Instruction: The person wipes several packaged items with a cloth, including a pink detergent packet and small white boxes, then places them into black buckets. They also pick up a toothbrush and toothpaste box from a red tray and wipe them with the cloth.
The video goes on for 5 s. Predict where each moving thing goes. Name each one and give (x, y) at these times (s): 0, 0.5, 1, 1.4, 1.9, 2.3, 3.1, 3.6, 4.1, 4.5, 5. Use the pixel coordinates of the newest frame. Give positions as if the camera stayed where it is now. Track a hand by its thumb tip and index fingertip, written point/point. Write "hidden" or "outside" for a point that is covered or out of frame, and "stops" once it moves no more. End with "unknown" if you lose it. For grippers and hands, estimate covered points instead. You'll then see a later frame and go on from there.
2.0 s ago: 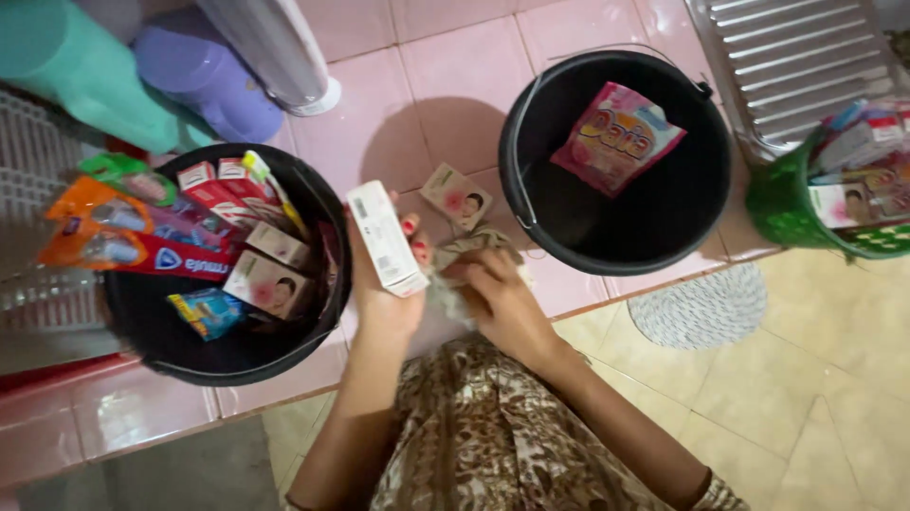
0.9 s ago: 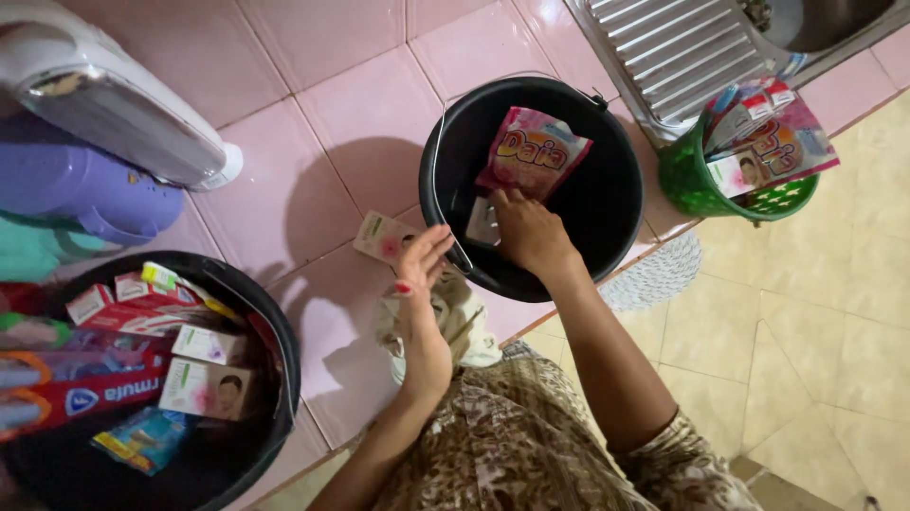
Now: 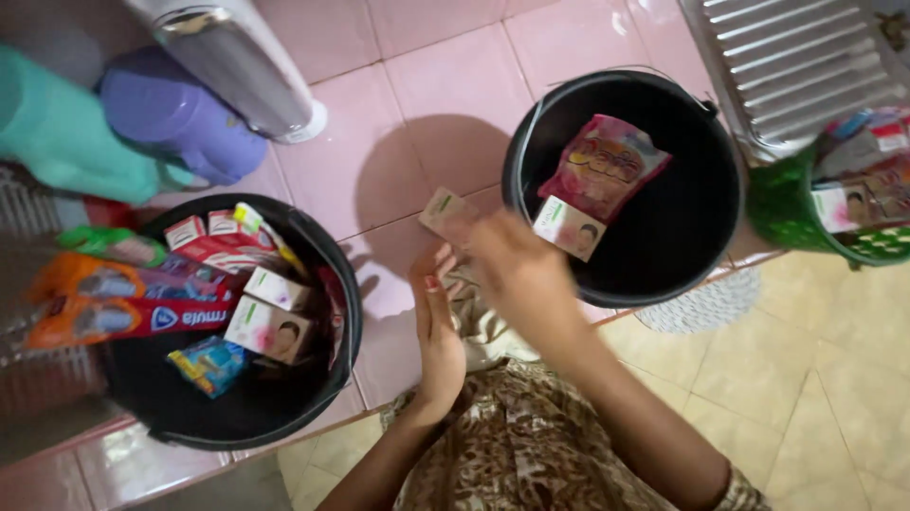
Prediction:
white and pink soap box: (448, 216) (423, 228) (426, 282) (453, 305) (447, 295) (432, 281) (404, 312) (422, 300) (413, 297) (417, 283) (412, 283)
cream wiping cloth: (483, 324) (483, 324) (483, 324) (483, 324) (483, 324) (483, 324) (451, 300) (445, 289) (438, 300) (425, 334) (423, 335)
left hand: (426, 284)/(441, 244) (390, 283)/(385, 255) (405, 281)/(432, 280) (438, 306)/(469, 273) (428, 301)/(459, 269) (411, 282)/(450, 253) (358, 312)/(387, 282) (377, 290)/(417, 248) (362, 284)/(407, 240) (375, 275)/(406, 231) (371, 276)/(407, 236)
right hand: (484, 257)/(478, 246) (426, 264)/(429, 219) (442, 394)/(431, 382) (492, 410)/(486, 410) (531, 357)/(530, 364) (536, 362)/(538, 377) (456, 312)/(453, 286) (449, 298)/(443, 278) (446, 314)/(436, 295) (450, 339)/(430, 323) (442, 347)/(419, 332)

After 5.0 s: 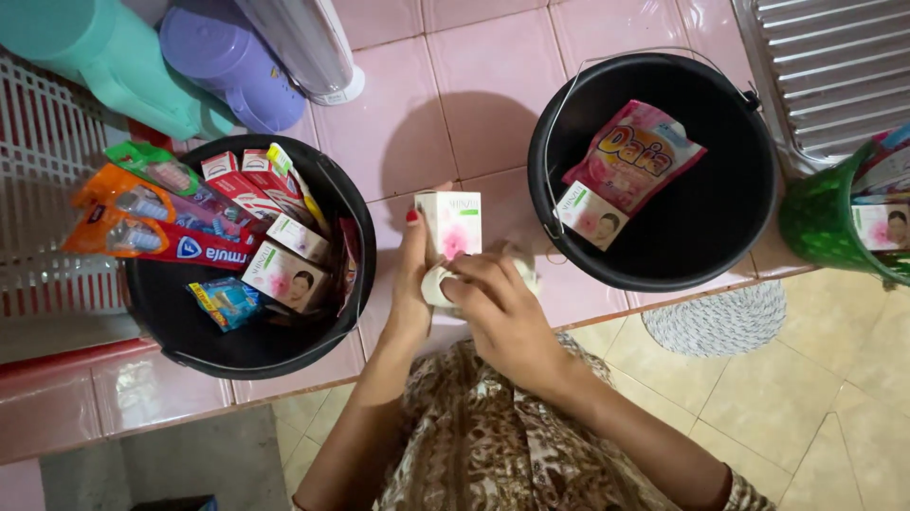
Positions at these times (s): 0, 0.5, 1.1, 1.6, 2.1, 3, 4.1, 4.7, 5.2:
white and pink soap box: (451, 236) (451, 238) (483, 236) (497, 226) (462, 253) (527, 247) outside outside outside
cream wiping cloth: (458, 285) (480, 269) (529, 268) (498, 262) (520, 262) (546, 310) outside outside outside
left hand: (413, 221)/(449, 192) (411, 221)/(454, 182) (469, 257)/(471, 217) (475, 255)/(485, 218) (436, 224)/(439, 181) (498, 205)/(529, 182) outside outside outside
right hand: (474, 300)/(456, 279) (495, 268)/(496, 241) (533, 254)/(551, 223) (523, 275)/(514, 246) (521, 239)/(528, 209) (566, 329)/(573, 305) outside outside outside

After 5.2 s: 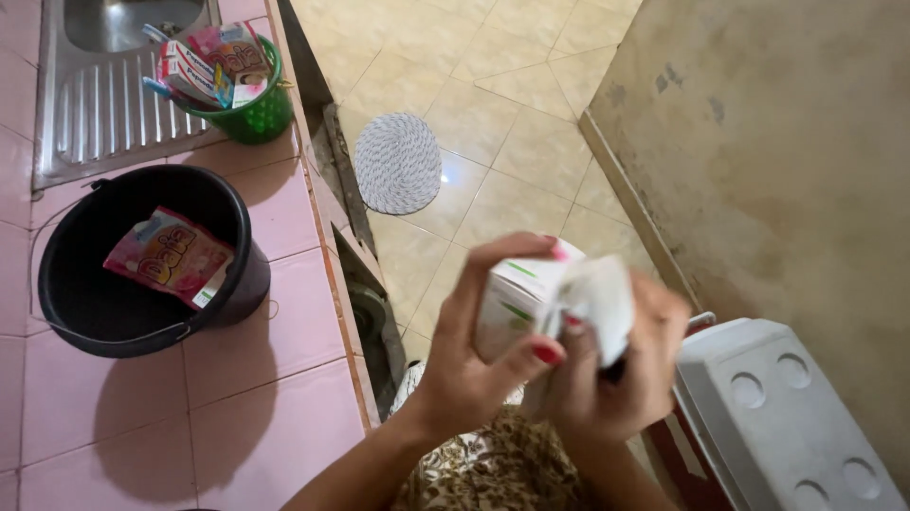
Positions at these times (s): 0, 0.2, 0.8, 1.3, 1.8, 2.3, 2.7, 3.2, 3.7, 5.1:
white and pink soap box: (520, 301) (480, 269) (462, 293) (472, 291) (490, 318) (507, 328) (514, 356) (505, 340) (478, 305) (513, 317)
cream wiping cloth: (594, 312) (518, 345) (490, 366) (533, 357) (551, 367) (584, 346) (607, 329) (576, 341) (532, 367) (552, 362)
left hand: (559, 356)/(546, 252) (485, 302)/(480, 217) (450, 279)/(462, 229) (466, 286)/(468, 212) (452, 289)/(470, 227) (470, 273)/(512, 251) (485, 287)/(519, 275) (476, 283)/(504, 268) (438, 250)/(472, 227) (481, 272)/(507, 256)
right hand: (569, 304)/(595, 277) (538, 340)/(547, 314) (496, 361)/(503, 336) (538, 348)/(554, 320) (571, 356)/(587, 325) (585, 350)/(613, 331) (597, 335)/(606, 315) (555, 335)/(570, 308) (536, 359)/(546, 337) (552, 354)/(567, 336)

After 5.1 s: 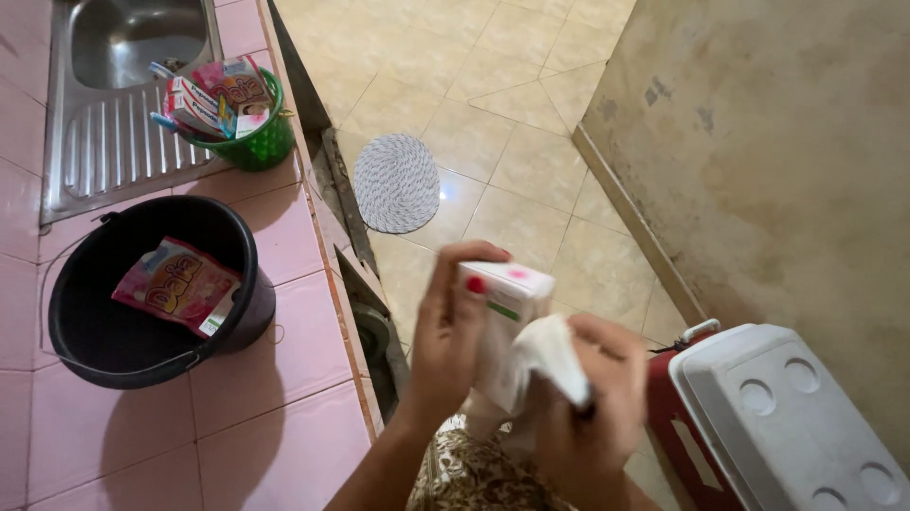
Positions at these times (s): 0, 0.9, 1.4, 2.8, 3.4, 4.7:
white and pink soap box: (505, 324) (481, 338) (375, 368) outside outside outside
cream wiping cloth: (543, 366) (517, 372) (460, 402) outside (269, 489) outside
left hand: (471, 280)/(497, 264) (453, 288)/(481, 273) (335, 329)/(388, 280) outside outside outside
right hand: (543, 358)/(556, 340) (537, 368)/(536, 343) (478, 391)/(471, 366) outside (229, 476)/(183, 480) outside

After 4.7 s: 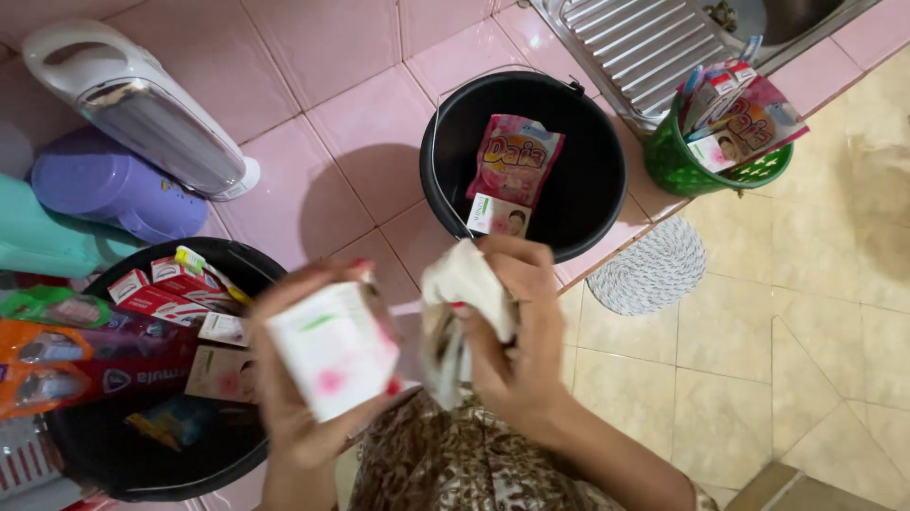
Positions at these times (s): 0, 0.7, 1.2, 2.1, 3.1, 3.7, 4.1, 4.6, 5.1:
white and pink soap box: (334, 348) (430, 277) (465, 183) (464, 202) (510, 155) (510, 155) (510, 155) (510, 155) hidden
cream wiping cloth: (464, 309) (397, 244) stops
left hand: (402, 387)/(338, 286) (443, 333)/(428, 193) (371, 234)/(410, 190) (385, 228)/(401, 197) (716, 332)/(726, 263) (807, 451)/(823, 373) (726, 435)/(729, 368) outside/(419, 437) outside
right hand: (462, 298)/(472, 265) (451, 345)/(468, 236) (469, 221)/(481, 147) (484, 218)/(474, 176) (695, 359)/(725, 330) (797, 481)/(835, 471) (753, 493)/(786, 480) outside/(452, 504) outside

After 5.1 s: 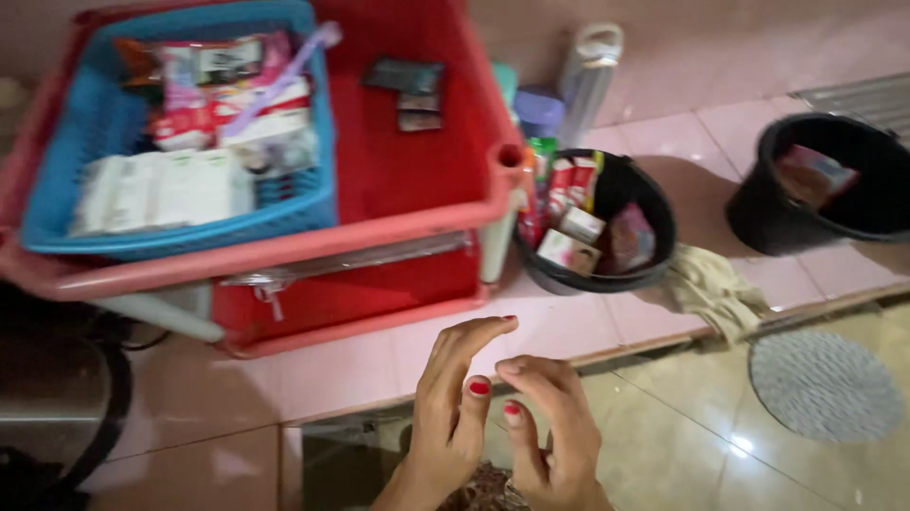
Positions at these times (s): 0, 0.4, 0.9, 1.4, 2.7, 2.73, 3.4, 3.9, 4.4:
red and white Pepsodent toothpaste box: (245, 114) (245, 114) (245, 114) (245, 97) (297, 173) (292, 168) (351, 192) (591, 342) (677, 373)
purple toothbrush: (279, 82) (279, 82) (279, 82) (279, 82) (279, 82) (279, 82) (396, 19) (662, 314) (761, 374)
left hand: (484, 370)/(502, 323) (360, 323)/(366, 273) (222, 195)/(183, 140) (192, 124)/(163, 72) (261, 156)/(274, 116) (259, 155)/(267, 113) (332, 181)/(309, 134) (586, 341)/(594, 296) (684, 376)/(673, 352)
right hand: (511, 398)/(515, 370) (392, 328)/(371, 297) (262, 169)/(232, 115) (275, 111)/(248, 89) (361, 167)/(331, 142) (367, 143)/(341, 119) (430, 68)/(421, 29) (623, 367)/(632, 349) (751, 425)/(738, 420)

